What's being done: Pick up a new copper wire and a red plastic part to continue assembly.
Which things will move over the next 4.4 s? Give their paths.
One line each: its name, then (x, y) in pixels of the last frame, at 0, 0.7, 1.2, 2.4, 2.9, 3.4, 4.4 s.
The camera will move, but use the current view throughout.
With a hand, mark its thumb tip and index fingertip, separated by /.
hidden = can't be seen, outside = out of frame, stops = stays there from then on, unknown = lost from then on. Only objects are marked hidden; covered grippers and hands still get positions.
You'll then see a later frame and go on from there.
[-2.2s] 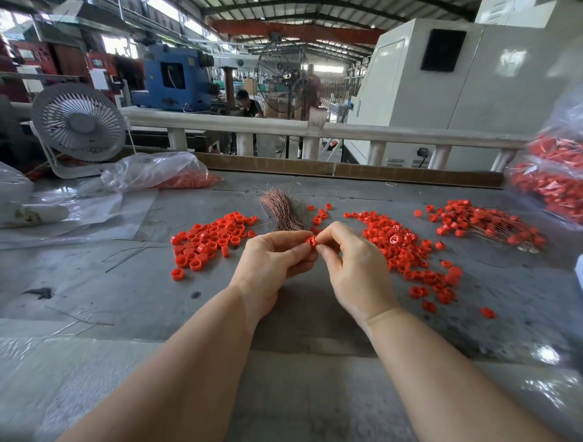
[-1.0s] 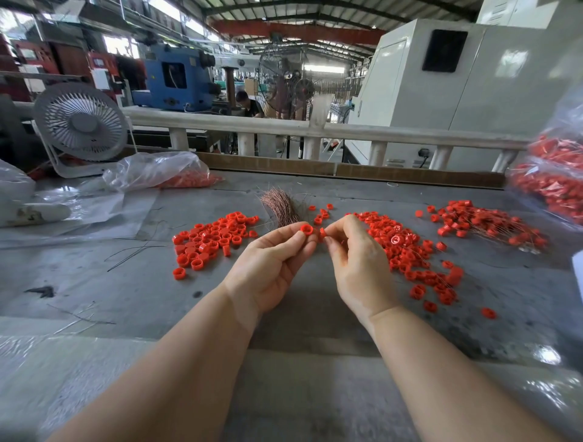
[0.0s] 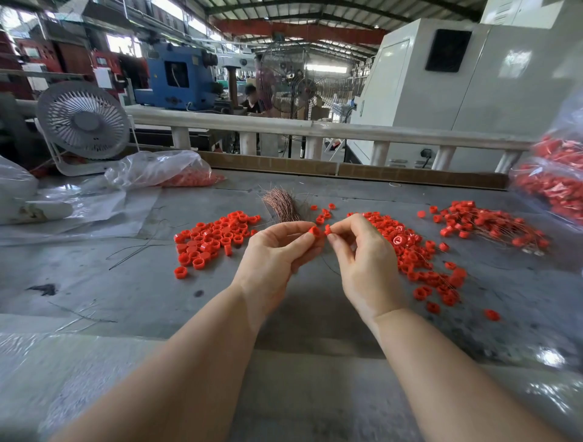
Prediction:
small red plastic insert: (328, 230) (321, 233) stops
right hand: (329, 231)/(331, 234) (325, 236)/(325, 240) (324, 237)/(324, 240) (322, 239)/(318, 240) stops

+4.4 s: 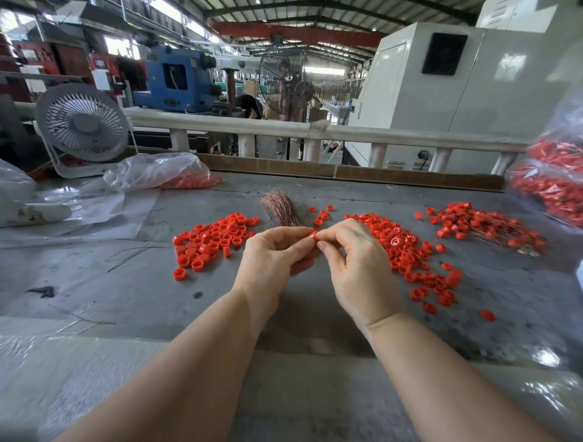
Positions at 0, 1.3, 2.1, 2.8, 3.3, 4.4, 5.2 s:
red plastic seal cap with copper wire: (313, 235) (313, 234) (322, 239) (324, 243) (321, 241) (317, 242) (316, 238)
left hand: (314, 240)/(318, 232) (314, 240)/(316, 232) (315, 237)/(325, 237) (311, 231)/(328, 240) (310, 234)/(325, 238) (316, 242)/(323, 236) (313, 233)/(322, 229)
right hand: (322, 238)/(316, 239) (324, 244)/(316, 237) (324, 242)/(326, 240) (321, 245)/(330, 249) (320, 246)/(326, 245) (322, 249)/(325, 250) (317, 230)/(321, 241)

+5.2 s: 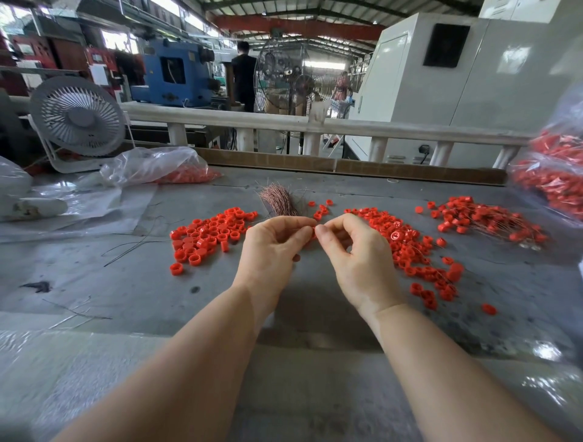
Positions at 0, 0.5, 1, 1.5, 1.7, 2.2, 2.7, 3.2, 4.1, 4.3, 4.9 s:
red plastic seal cap with copper wire: (315, 231) (319, 230) (325, 235) (327, 236) (327, 236) (316, 235) (310, 240) (320, 236) (318, 231) stops
left hand: (312, 227)/(321, 222) (323, 228)/(329, 222) (323, 236)/(336, 229) (328, 243)/(336, 236) (324, 241)/(333, 234) (312, 232)/(320, 222) (306, 235)/(315, 225) (316, 232)/(298, 223) (319, 233)/(300, 226) (319, 236)/(300, 229) (322, 237)/(304, 231)
right hand: (316, 223)/(320, 235) (318, 220)/(326, 254) (325, 219)/(330, 251) (329, 218)/(322, 251) (338, 214)/(321, 251) (339, 210)/(323, 244) (334, 214)/(320, 250) (329, 214)/(327, 252) (317, 220)/(316, 247) (318, 222)/(318, 245) (324, 219)/(326, 245)

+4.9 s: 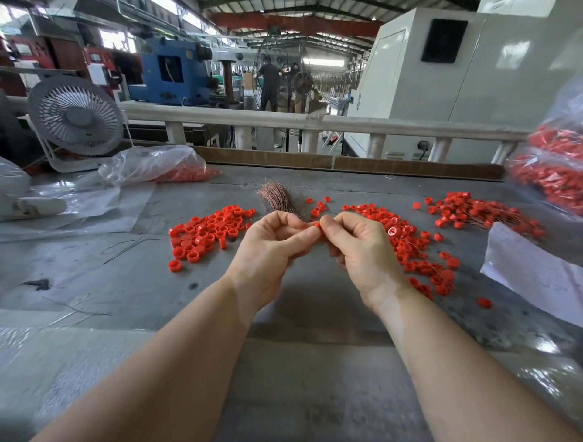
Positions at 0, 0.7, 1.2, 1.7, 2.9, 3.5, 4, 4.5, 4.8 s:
left hand: (318, 233)/(300, 227) (321, 233)/(328, 230) (312, 229)/(321, 232) (305, 228)/(316, 244) (312, 222)/(320, 230) (302, 213)/(320, 230) (309, 226)/(320, 227) (313, 229)/(320, 220) (314, 235)/(321, 230)
right hand: (321, 215)/(322, 241) (318, 221)/(322, 245) (327, 212)/(323, 246) (317, 220)/(321, 248) (318, 229)/(315, 221) (314, 228)/(311, 223) (315, 226)/(310, 222) (316, 226)/(315, 231) (316, 231)/(319, 238)

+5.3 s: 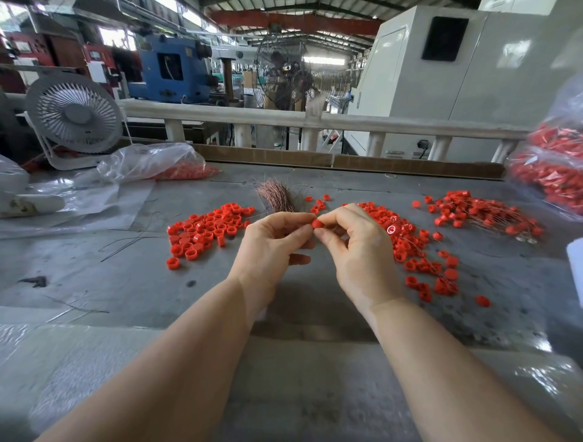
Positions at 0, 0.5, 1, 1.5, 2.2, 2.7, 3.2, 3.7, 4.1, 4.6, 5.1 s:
left hand: (311, 227)/(318, 218) (311, 229)/(318, 217) (314, 223)/(318, 223) (308, 225)/(313, 219) (311, 225)/(316, 219) (316, 224)/(319, 216) (318, 224)/(326, 218) (320, 237)/(337, 227) (328, 223)/(337, 232) (327, 226)/(329, 237) (321, 225)/(328, 233)
right hand: (316, 226)/(316, 227) (315, 228)/(316, 220) (314, 234)/(312, 225) (325, 223)/(318, 223) (327, 219)/(325, 224) (315, 217)/(319, 233) (315, 213)/(310, 244) (325, 214)/(334, 255) (320, 214)/(323, 254) (322, 212)/(315, 252) (323, 213)/(313, 248)

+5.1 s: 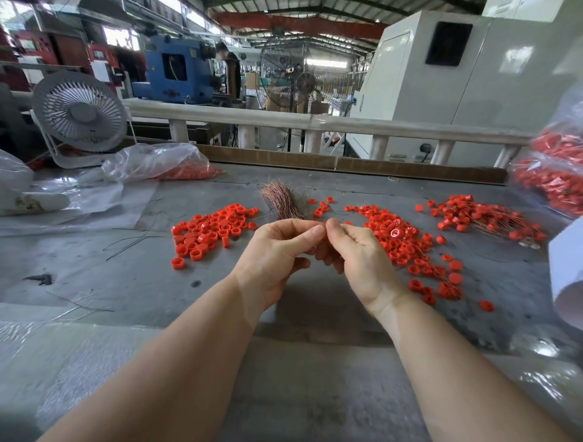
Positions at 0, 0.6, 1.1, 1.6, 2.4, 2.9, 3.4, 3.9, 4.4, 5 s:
red plastic seal cap with copper wire: (325, 231) (326, 232) hidden hidden (319, 230) (320, 222) stops
left hand: (326, 228)/(332, 235) (330, 231)/(337, 237) (328, 235)/(337, 234) (332, 247)/(345, 244) (316, 227)/(323, 229) (314, 227)/(328, 216) (318, 223)/(328, 220) (315, 230)/(330, 215) (320, 229)/(333, 215) (322, 230)/(331, 224)
right hand: (328, 215)/(317, 250) (327, 217)/(318, 254) (310, 221)/(306, 244) (314, 219)/(323, 255) (318, 233)/(313, 223) (321, 224)/(318, 215) (319, 223)/(317, 215) (320, 229)/(317, 224) (322, 226)/(320, 224) (318, 220)/(320, 226)

